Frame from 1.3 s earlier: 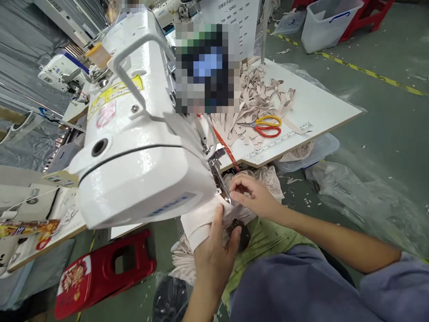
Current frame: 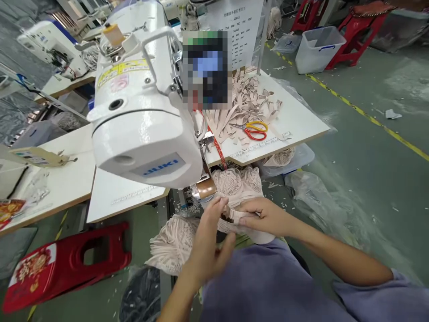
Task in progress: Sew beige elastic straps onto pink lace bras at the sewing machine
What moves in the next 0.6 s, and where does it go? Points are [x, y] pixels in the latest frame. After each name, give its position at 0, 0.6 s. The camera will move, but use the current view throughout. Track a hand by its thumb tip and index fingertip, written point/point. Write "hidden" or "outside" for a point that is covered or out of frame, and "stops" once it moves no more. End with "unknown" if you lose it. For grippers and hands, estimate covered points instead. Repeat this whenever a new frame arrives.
pink lace bra: [238, 222] [229, 228]
left hand: [225, 235]/[223, 209] [225, 232]/[232, 239]

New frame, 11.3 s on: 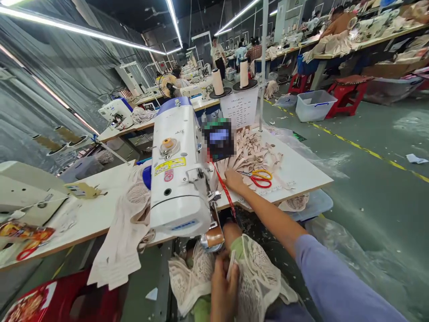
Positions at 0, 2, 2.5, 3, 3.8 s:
pink lace bra: [241, 273] [212, 288] [212, 288] [216, 278] [217, 272]
left hand: [234, 262]/[235, 259] [209, 265]/[214, 259] [210, 267]/[215, 259] [209, 268]/[214, 261] [207, 270]/[211, 263]

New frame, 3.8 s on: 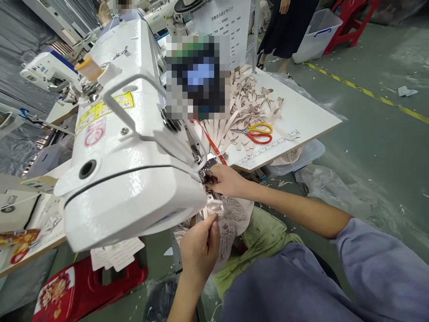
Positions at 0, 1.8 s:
pink lace bra: [227, 224] [229, 213]
left hand: [212, 223]/[216, 215] [229, 222]/[224, 206]

